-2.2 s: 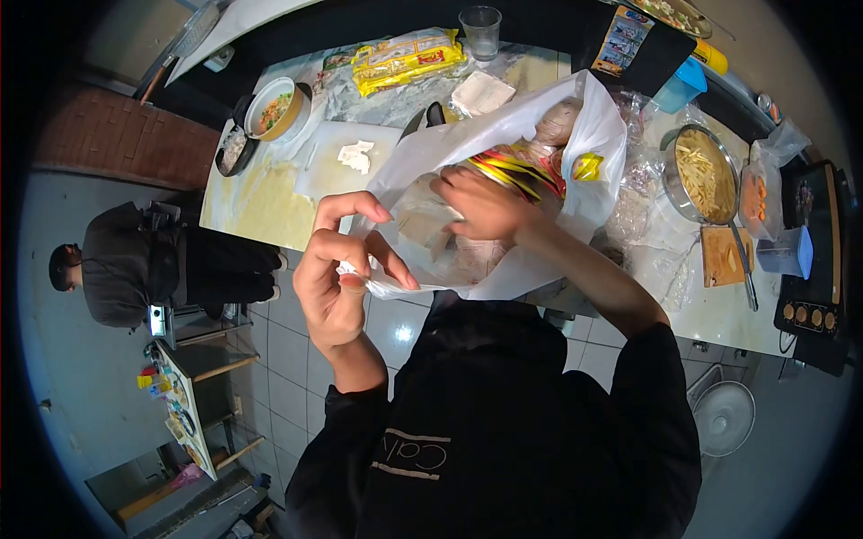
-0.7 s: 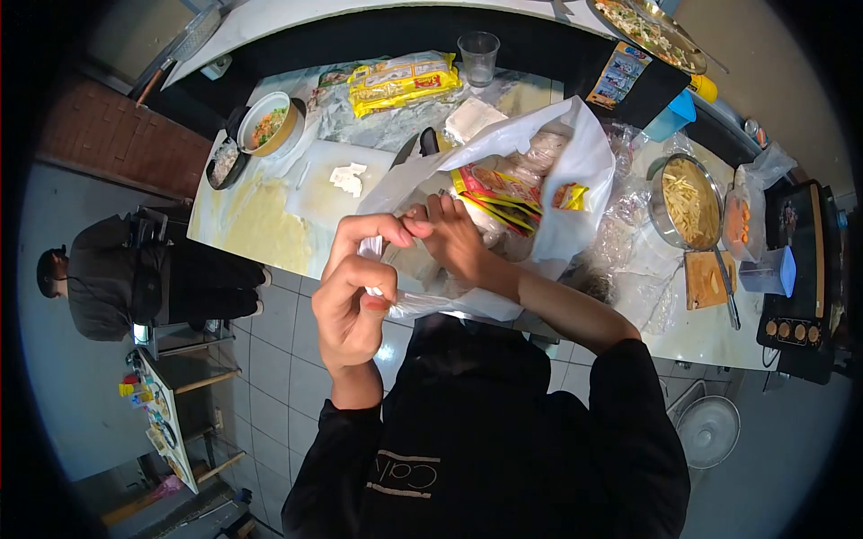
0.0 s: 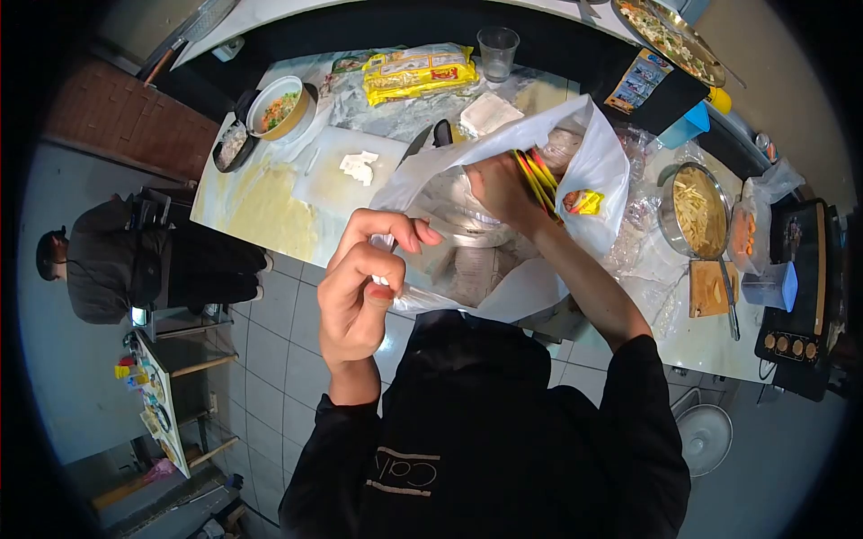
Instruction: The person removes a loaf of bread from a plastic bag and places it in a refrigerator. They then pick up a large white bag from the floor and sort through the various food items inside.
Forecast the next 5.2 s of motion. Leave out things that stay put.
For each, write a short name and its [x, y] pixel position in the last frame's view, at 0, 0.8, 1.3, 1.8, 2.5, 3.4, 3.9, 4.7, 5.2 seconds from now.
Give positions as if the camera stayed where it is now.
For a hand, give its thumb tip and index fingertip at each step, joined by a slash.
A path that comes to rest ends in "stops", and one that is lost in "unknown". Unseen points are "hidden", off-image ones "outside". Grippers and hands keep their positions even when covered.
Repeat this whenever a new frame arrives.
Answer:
large white plastic bag: [502, 209] [517, 193] [523, 197] [521, 201] [497, 217] [506, 226] [501, 219] [511, 224] [511, 215]
yellow and red Racik seasoning sachets: [539, 183] [551, 158] [524, 186] stops
clear barcoded pack of white rolls: [458, 209] [458, 209] [470, 194] [475, 193] [456, 218] [459, 237] stops
left hand: [385, 285]/[402, 282] [390, 260]/[403, 251] [393, 282]/[402, 263] [384, 289]/[397, 266] [382, 315]/[398, 294] [397, 350]/[411, 318] [395, 344]/[411, 317] [405, 335]/[416, 308] [398, 336]/[408, 310]
right hand: [465, 163]/[459, 158] [492, 141]/[494, 135] [463, 231]/[458, 201] [448, 225]/[450, 185] [457, 209]/[460, 178] [496, 256]/[504, 243] [499, 250]/[495, 231] [537, 227]/[544, 205] [487, 260]/[487, 233]

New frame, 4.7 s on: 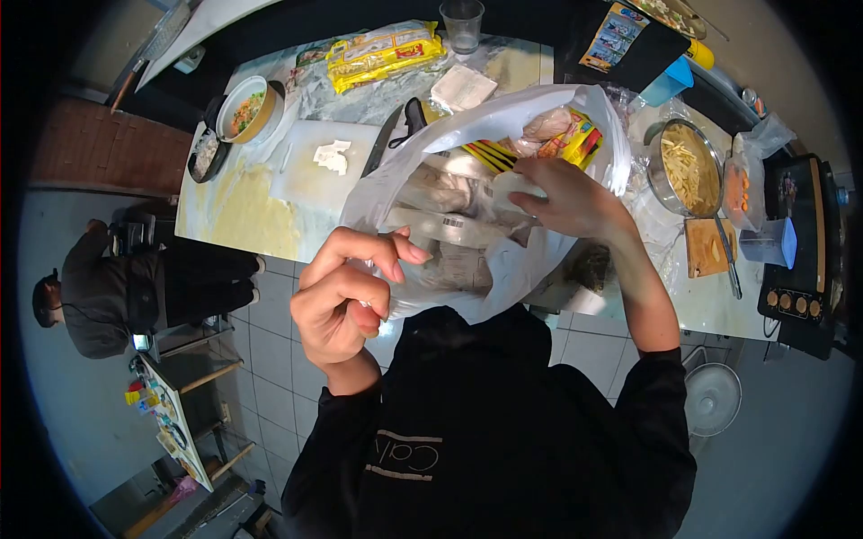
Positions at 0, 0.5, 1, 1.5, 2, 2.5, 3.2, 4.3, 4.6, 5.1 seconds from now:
large white plastic bag: [480, 199] [480, 189] [476, 186] [471, 184] [480, 201] [480, 202] [494, 197] [482, 206] [467, 207] [492, 213]
clear barcoded pack of white rolls: [442, 229] [442, 229] [431, 231] [445, 228] [510, 175] [519, 166] [465, 191] [430, 184] [430, 175] [505, 207]
left hand: [373, 336]/[390, 301] [366, 337]/[382, 304] [359, 339]/[377, 308] [352, 336]/[370, 307] [353, 355]/[385, 326] [372, 341]/[399, 311] [354, 306]/[369, 281] [368, 313]/[377, 279] [361, 294]/[368, 268] [387, 252]/[371, 219]
right hand: [519, 198]/[524, 174] [471, 237]/[468, 209] [467, 268]/[469, 222] [483, 267]/[481, 217] [559, 230]/[553, 156] [579, 211]/[565, 165] [505, 229]/[499, 189] [454, 199]/[461, 160] [456, 190]/[458, 159] [572, 178]/[540, 164]

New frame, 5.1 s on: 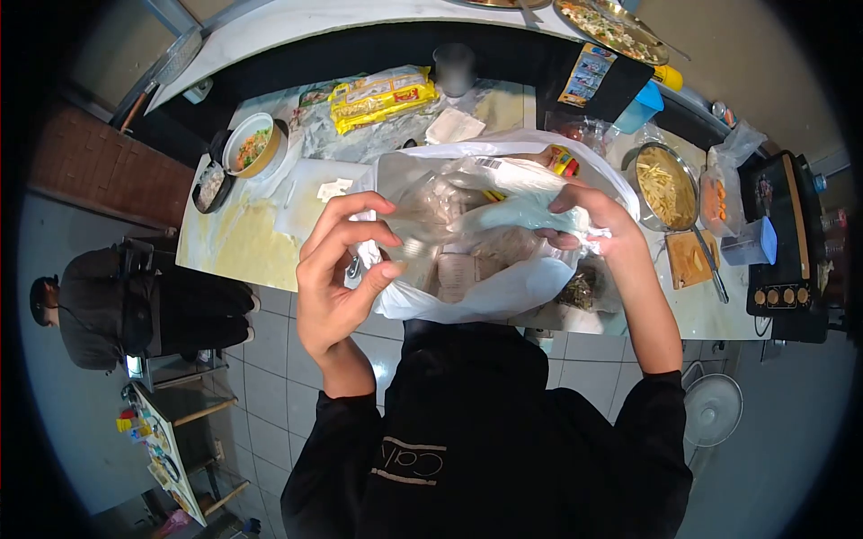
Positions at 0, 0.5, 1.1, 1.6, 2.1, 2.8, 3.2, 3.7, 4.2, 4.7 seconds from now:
large white plastic bag: [492, 226] [504, 230] [490, 222] [481, 216] [457, 223] [434, 220] [468, 217] [463, 225] [470, 226] [473, 221]
clear barcoded pack of white rolls: [506, 209] [510, 230] [449, 265] [452, 262] [436, 256] stops
clear barcoded pack of white rolls: hidden hidden hidden hidden hidden [503, 229] [529, 228] [505, 237] [439, 301] [427, 296]
left hand: [407, 261]/[392, 234] [423, 293]/[399, 253] [422, 318]/[386, 281] [427, 318]/[394, 289] [427, 338]/[408, 307] [416, 326]/[398, 294] [424, 325]/[400, 289] [412, 332]/[385, 297] [399, 341]/[378, 303] [400, 356]/[365, 318]
right hand: [555, 201]/[527, 191] [542, 254]/[503, 196] [475, 289]/[471, 248] [524, 276]/[502, 267] [490, 255]/[481, 247] [523, 238]/[511, 216] [573, 205]/[564, 180] [529, 234]/[510, 205] [490, 301]/[478, 278] [451, 301]/[456, 258]

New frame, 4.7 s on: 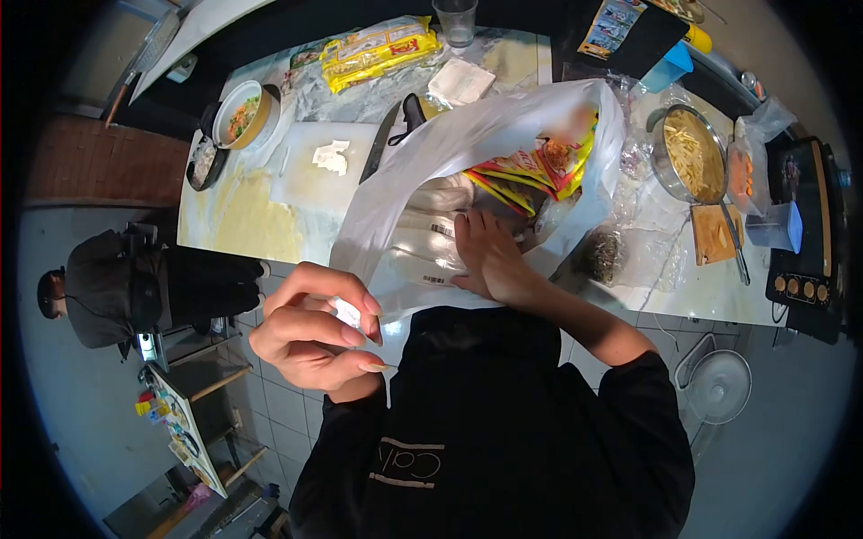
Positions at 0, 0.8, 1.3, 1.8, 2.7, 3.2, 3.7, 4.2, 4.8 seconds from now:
large white plastic bag: [475, 199] [468, 180] [456, 183] stops
clear barcoded pack of white rolls: [431, 267] [448, 232] [450, 228] [448, 223] [446, 232] [484, 209] [447, 235] [447, 223] [430, 229]
left hand: [387, 367]/[344, 326] [368, 345]/[323, 296] [370, 339]/[321, 291] [377, 335]/[331, 285] [383, 327]/[336, 275] [374, 325]/[330, 273] [372, 329]/[330, 278] [373, 331]/[331, 281] [373, 340]/[335, 294]
right hand: [458, 272]/[463, 225] [463, 241]/[471, 218] [487, 219]/[497, 205] [483, 221]/[474, 198] [486, 254]/[485, 219] [532, 226]/[529, 186] [494, 261]/[485, 215] [481, 255]/[466, 215] [479, 266]/[457, 221]

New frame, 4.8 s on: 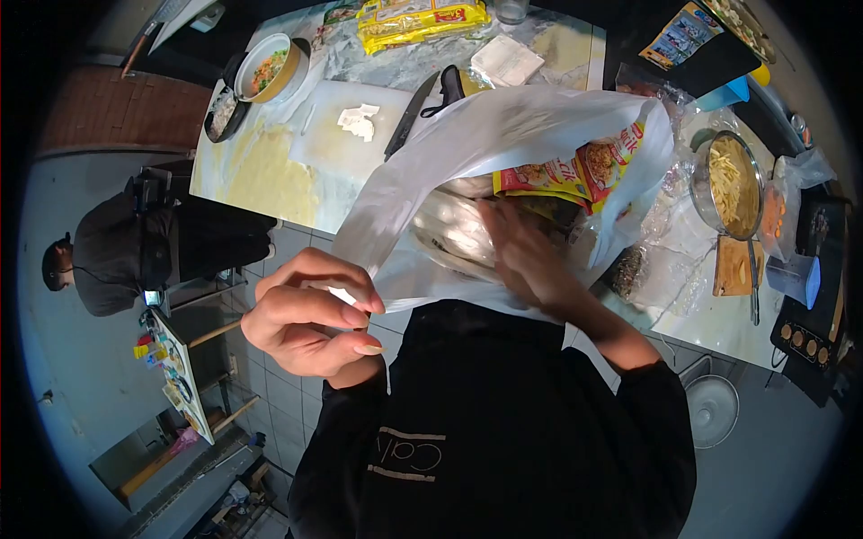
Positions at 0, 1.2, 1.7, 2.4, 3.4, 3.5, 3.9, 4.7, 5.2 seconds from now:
large white plastic bag: [499, 198] [528, 194] [587, 216] [561, 307] [565, 272] [579, 288] [580, 285] [571, 280] [551, 249]
yellow and red Racik seasoning sachets: [556, 178] [556, 178] [556, 178] [552, 225] [560, 202] [559, 197] [567, 213] [555, 195] [508, 144]
clear barcoded pack of white rolls: [458, 229] hidden [510, 273] stops
left hand: [384, 355]/[348, 303] [473, 405]/[453, 375] [403, 386]/[400, 350] [339, 345]/[310, 266] [320, 351]/[306, 260] [336, 362]/[319, 266] [346, 368]/[328, 286] [353, 396]/[321, 325] [319, 394]/[282, 343]
right hand: [500, 261]/[485, 214] [478, 269]/[477, 214] [647, 220]/[671, 188] [618, 214]/[615, 183] [610, 181]/[640, 157] [643, 171]/[666, 160] [632, 185]/[640, 175] [553, 188]/[562, 158] [543, 113]/[543, 105]

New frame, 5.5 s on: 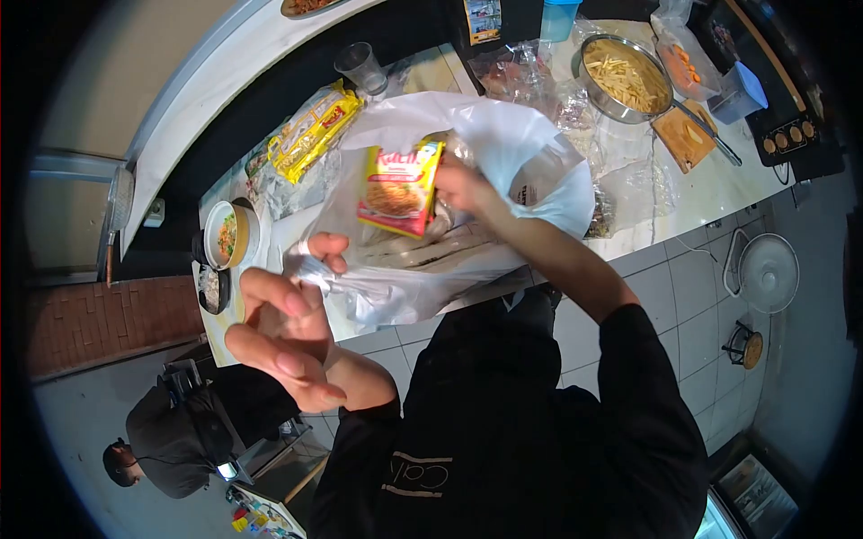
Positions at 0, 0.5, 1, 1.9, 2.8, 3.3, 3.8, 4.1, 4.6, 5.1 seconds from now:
large white plastic bag: [445, 209] [430, 207] [433, 212] [445, 209] [436, 208] [425, 211] [425, 218] [438, 216] [444, 219] [419, 220]
round white Djakarta food packet: [471, 148] [471, 148] [469, 148] [524, 203] [526, 183] [525, 171] stops
left hand: [343, 415]/[286, 365] [336, 449]/[311, 405] [336, 424]/[317, 369] [341, 452]/[355, 403] [304, 440]/[306, 390] [299, 430]/[293, 372] [318, 428]/[322, 369] [325, 423]/[313, 373] [326, 428]/[326, 372] [269, 433]/[252, 375]
right hand: [409, 161]/[398, 148] [487, 152]/[480, 125] [480, 145]/[481, 104] [536, 218]/[535, 161] [526, 164]/[521, 134] [508, 238]/[478, 229] [504, 241]/[484, 228] [501, 220]/[502, 219] [505, 222]/[506, 223] [566, 148]/[559, 144]

